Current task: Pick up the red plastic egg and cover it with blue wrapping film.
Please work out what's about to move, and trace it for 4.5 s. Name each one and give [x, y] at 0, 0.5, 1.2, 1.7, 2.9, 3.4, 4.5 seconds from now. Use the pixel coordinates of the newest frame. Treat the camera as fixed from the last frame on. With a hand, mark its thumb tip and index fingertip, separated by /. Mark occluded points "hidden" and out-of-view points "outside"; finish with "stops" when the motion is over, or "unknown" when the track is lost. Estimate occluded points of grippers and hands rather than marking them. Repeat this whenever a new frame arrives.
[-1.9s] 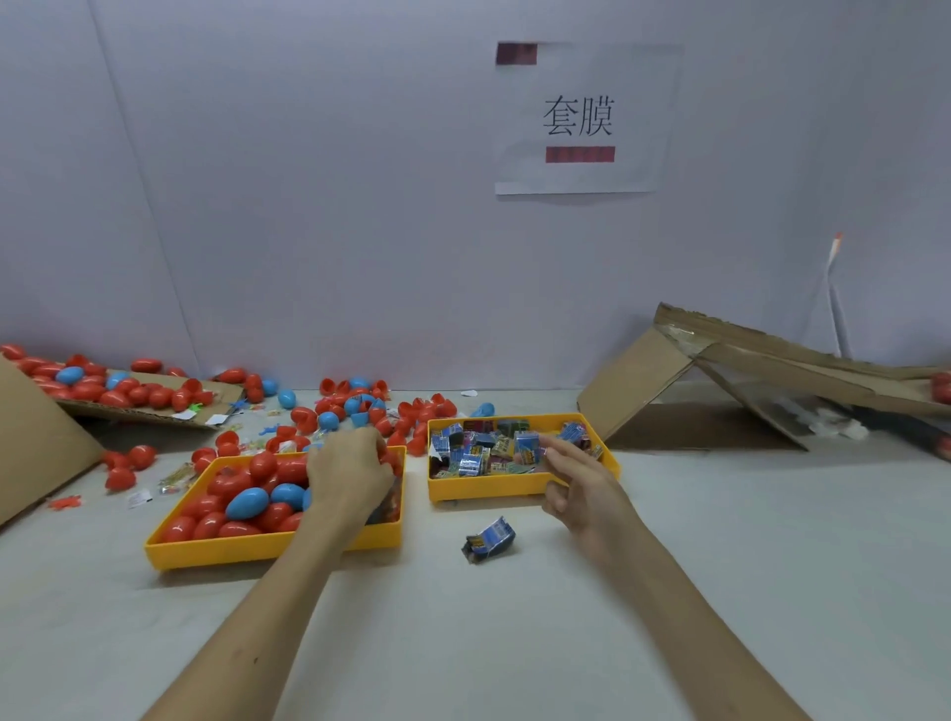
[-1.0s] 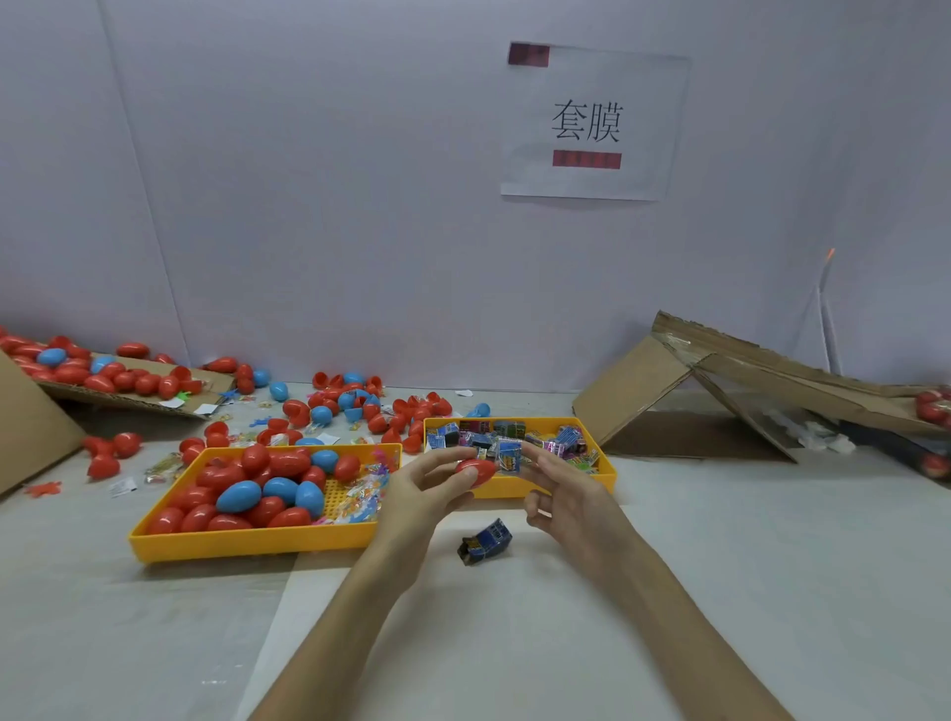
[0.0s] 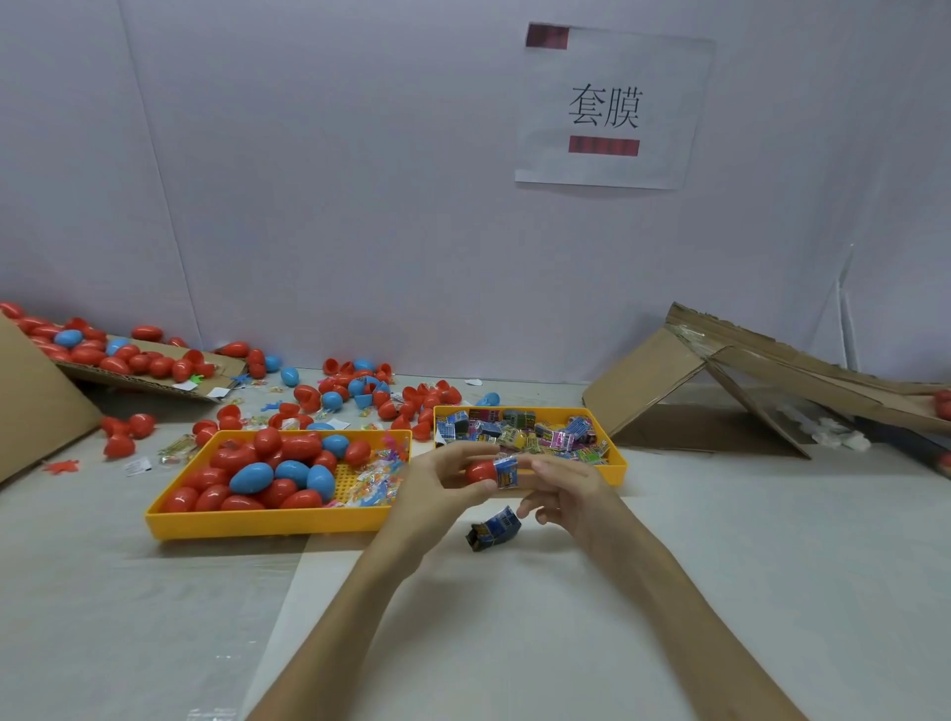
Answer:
blue film sleeve: [507, 471] [518, 467] [516, 473] [512, 475] [513, 479] [509, 481] [498, 448]
left hand: [499, 479]/[501, 445] [514, 480]/[515, 448] [516, 485]/[504, 460] [510, 478]/[501, 464] [511, 488]/[510, 460] [511, 489]/[511, 466] [491, 451]/[504, 450]
right hand: [528, 459]/[503, 460] [543, 452]/[533, 449] [521, 469]/[519, 455] [518, 471]/[515, 460] [520, 470]/[517, 463] [512, 472]/[516, 451] [505, 473]/[513, 456]

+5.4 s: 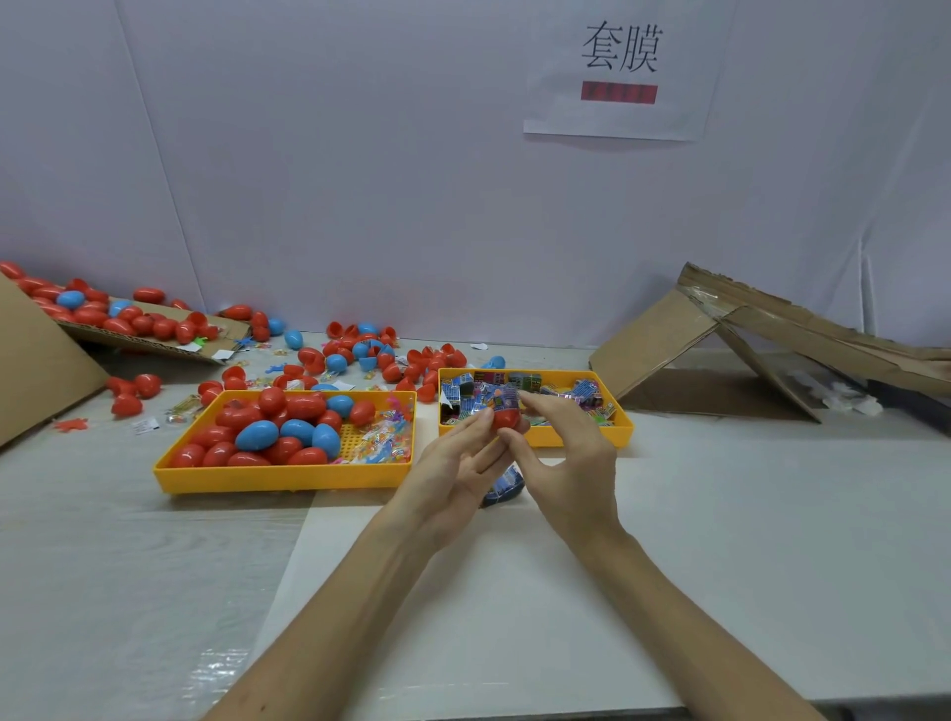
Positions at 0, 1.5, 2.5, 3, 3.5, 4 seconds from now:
blue film sleeve: [505, 401] [500, 400] [496, 399] [499, 404] [502, 415] [512, 420]
left hand: [497, 409]/[517, 408] [497, 406]/[527, 419] [495, 414]/[521, 413] [497, 408]/[528, 418] [497, 403]/[511, 429] [510, 419]/[515, 408]
right hand: [509, 428]/[522, 397] [515, 429]/[519, 401] [510, 431]/[517, 396] [517, 427]/[518, 404] [522, 413]/[513, 397] [523, 419]/[523, 412]

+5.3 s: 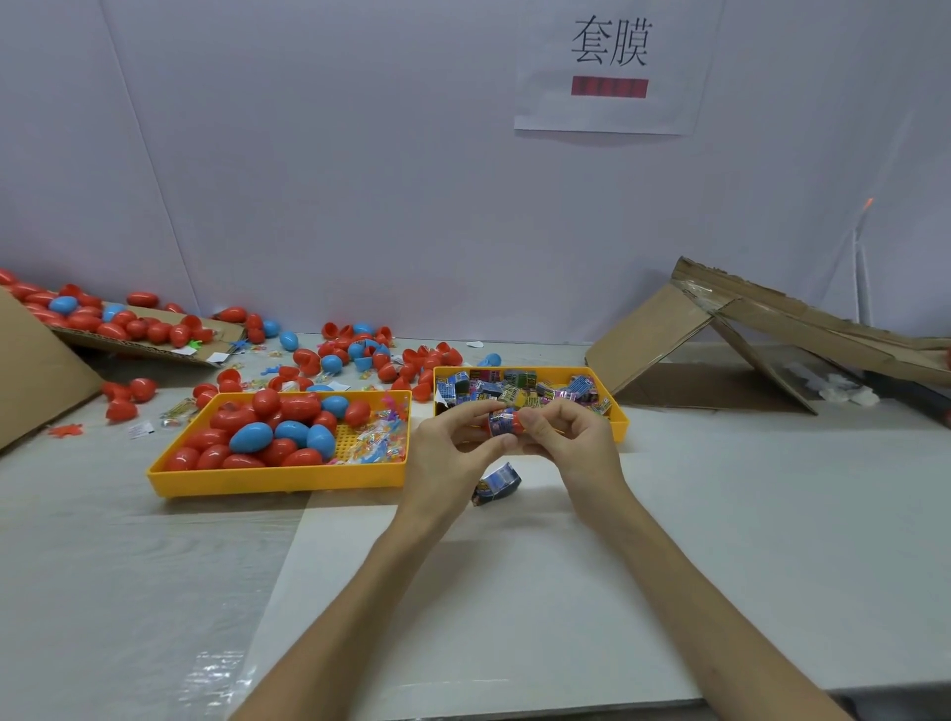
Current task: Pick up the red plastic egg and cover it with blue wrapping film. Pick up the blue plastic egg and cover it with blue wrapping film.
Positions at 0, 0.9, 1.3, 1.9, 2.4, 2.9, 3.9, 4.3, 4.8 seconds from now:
red plastic egg: [505, 424] [514, 423] [510, 416] [512, 417] [509, 410] [686, 259] hidden hidden hidden
blue film sleeve: [504, 424] [514, 423] [514, 415] [515, 416] [515, 410] [686, 257] hidden hidden hidden
blue film sleeve: hidden hidden hidden hidden hidden hidden [503, 471] [506, 471] [535, 441]
left hand: [512, 433]/[501, 395] [511, 421]/[509, 392] [509, 415]/[507, 392] [506, 417]/[506, 402] [492, 401]/[493, 387] [511, 497]/[517, 450] [501, 487]/[500, 443] stops
right hand: [524, 409]/[521, 425] [532, 403]/[514, 411] [535, 400]/[511, 404] [535, 402]/[510, 403] [533, 404]/[518, 396] [685, 273]/[668, 272] [504, 465]/[516, 468] [510, 465]/[518, 469] [539, 431]/[545, 437]

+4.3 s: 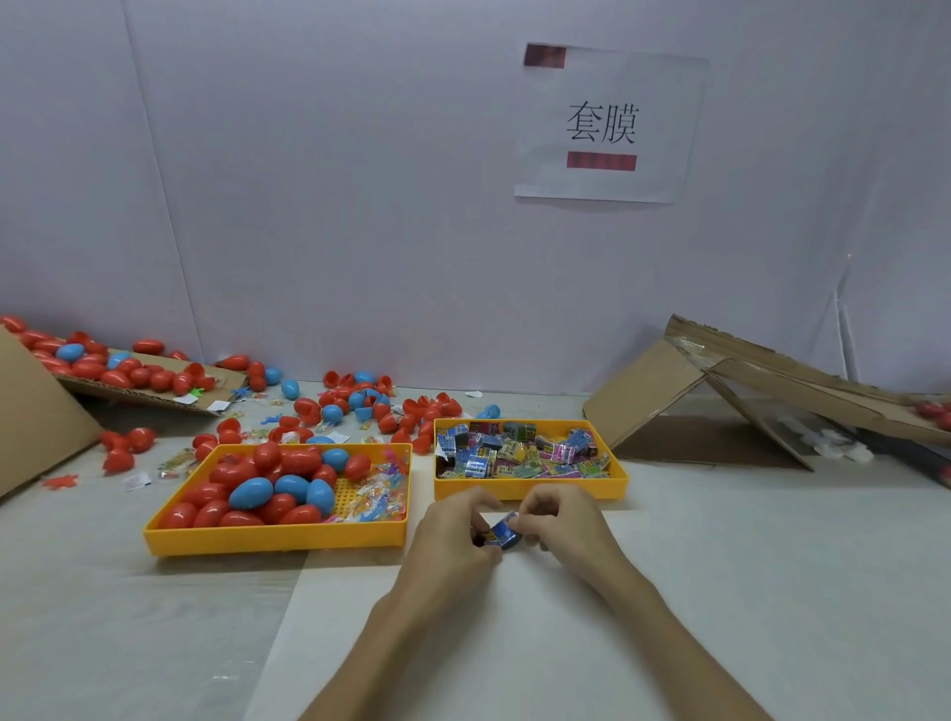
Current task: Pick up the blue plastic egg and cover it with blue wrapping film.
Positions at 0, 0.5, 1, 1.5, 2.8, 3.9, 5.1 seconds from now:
blue film sleeve: [507, 529] [536, 498] [517, 505] [504, 485] [517, 496] [520, 476] [506, 478]
blue plastic egg: [319, 498] [319, 498] [319, 498] [319, 498] [319, 498] hidden [491, 488]
left hand: [501, 544]/[504, 498] [498, 547]/[502, 501] [517, 497]/[525, 498] [505, 494]/[502, 497] [523, 498]/[514, 491] [341, 484]/[334, 454] [491, 470]/[497, 455]
right hand: [511, 523]/[520, 528] [540, 488]/[546, 495] [512, 494]/[518, 494] [509, 495]/[504, 498] [523, 492]/[517, 492] [544, 479]/[528, 471] [527, 482]/[510, 471]

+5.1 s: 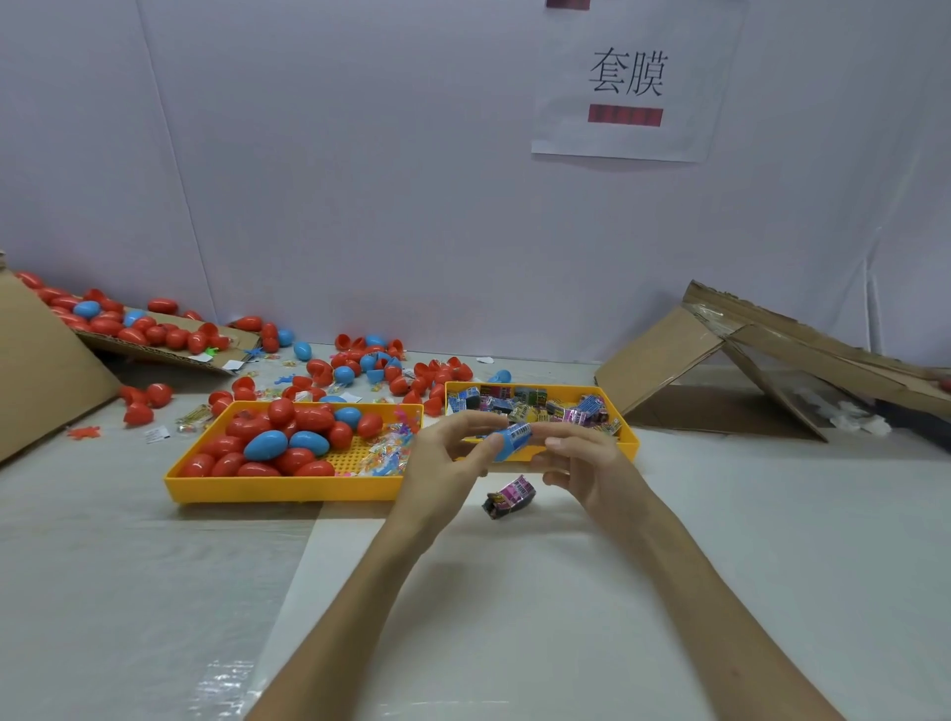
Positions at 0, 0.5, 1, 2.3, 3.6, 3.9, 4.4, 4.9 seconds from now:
left hand: [502, 428]/[509, 414] [491, 426]/[498, 426] [502, 433]/[506, 427] [509, 445]/[499, 430] [507, 444]/[490, 431] [500, 441]/[490, 422] [515, 445]/[509, 420] [517, 445]/[516, 416]
right hand: [538, 442]/[521, 430] [528, 446]/[526, 444] [525, 449]/[524, 450] [525, 447]/[513, 449] [520, 450]/[511, 450] [517, 452]/[509, 450] [559, 409]/[524, 425] [548, 415]/[516, 415]

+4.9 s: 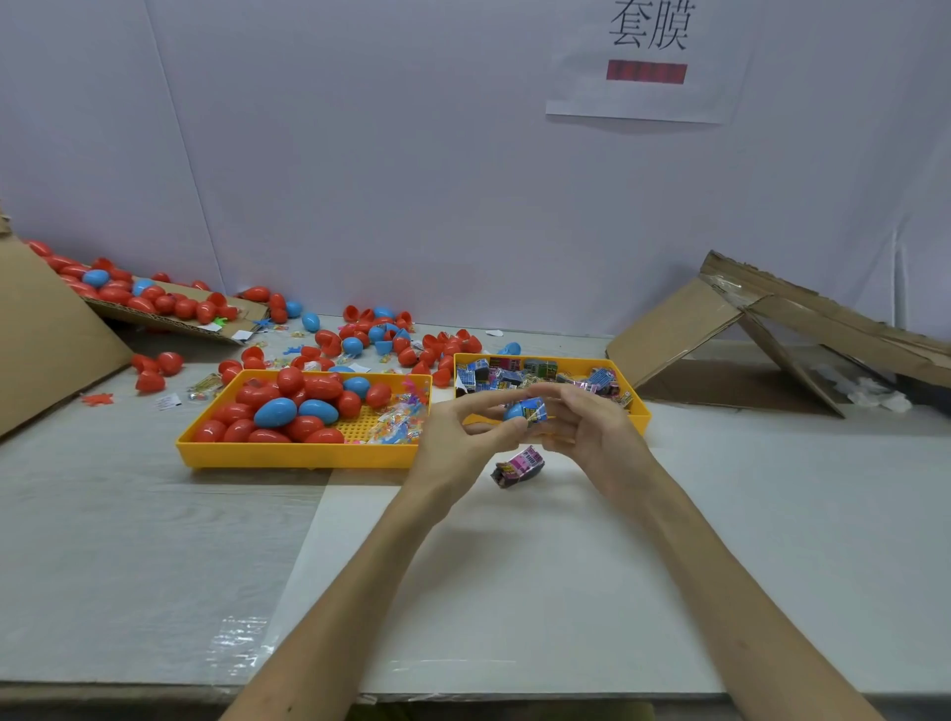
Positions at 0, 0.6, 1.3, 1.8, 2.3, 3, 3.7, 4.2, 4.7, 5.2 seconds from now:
blue film sleeve: [532, 410] [509, 385] [512, 386] [509, 387] [505, 385] [505, 386] [505, 390] [505, 390] [506, 392] [511, 405]
blue plastic egg: [523, 412] [512, 399] stops
left hand: [527, 414]/[527, 385] [502, 396]/[519, 399] [507, 401]/[525, 406] [500, 387]/[534, 393] [495, 388]/[536, 393] [503, 394]/[530, 395] [502, 389]/[525, 393] [504, 393]/[521, 385] [507, 395]/[521, 382] [509, 403]/[524, 371]
right hand: [559, 384]/[526, 384] [506, 418]/[524, 379] [523, 414]/[533, 387] [520, 416]/[526, 381] [517, 412]/[527, 372] [520, 414]/[527, 381] [519, 417]/[522, 385] [517, 412]/[521, 378] [521, 413]/[521, 388] [522, 404]/[517, 372]

